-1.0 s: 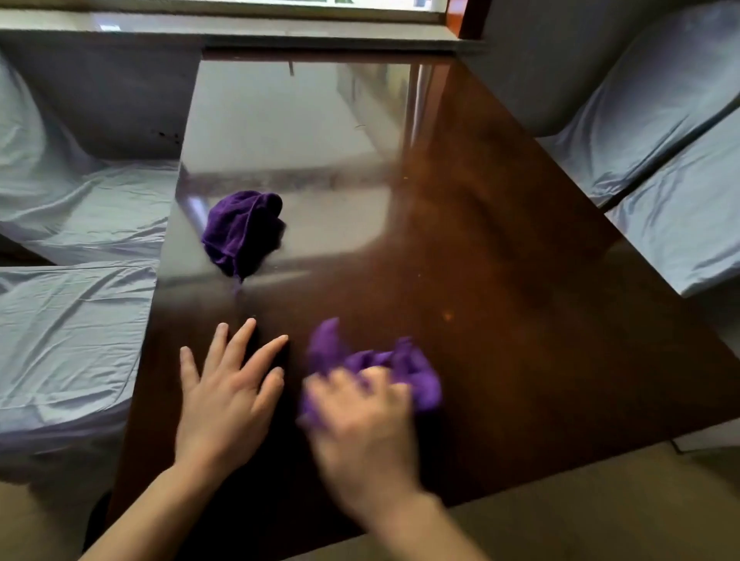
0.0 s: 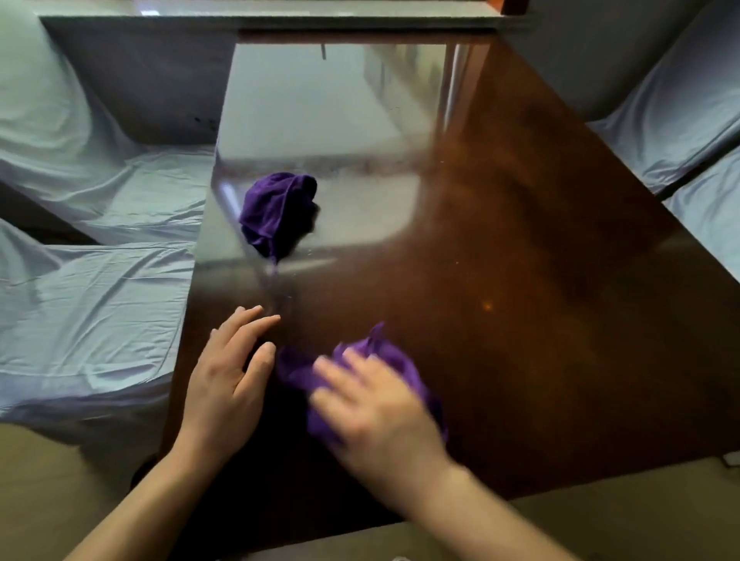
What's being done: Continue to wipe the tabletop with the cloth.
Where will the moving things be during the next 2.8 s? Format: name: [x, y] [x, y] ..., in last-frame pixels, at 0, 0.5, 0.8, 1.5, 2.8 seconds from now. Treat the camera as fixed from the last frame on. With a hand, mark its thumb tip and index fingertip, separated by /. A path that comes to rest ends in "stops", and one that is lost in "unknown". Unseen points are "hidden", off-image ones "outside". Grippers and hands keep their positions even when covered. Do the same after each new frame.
light purple cloth: [364, 382] [354, 287] [349, 229] [210, 204] [268, 259]
dark purple bunched cloth: [277, 213] [277, 213] [277, 213] [277, 207] [304, 204]
left hand: [268, 344]/[277, 318] [220, 382]/[221, 342] [222, 380]/[220, 346] [208, 385]/[216, 352] [229, 391]/[217, 348]
right hand: [321, 422]/[314, 402] [319, 288]/[328, 272] [301, 235]/[314, 226] [179, 213]/[192, 202] [234, 266]/[245, 252]

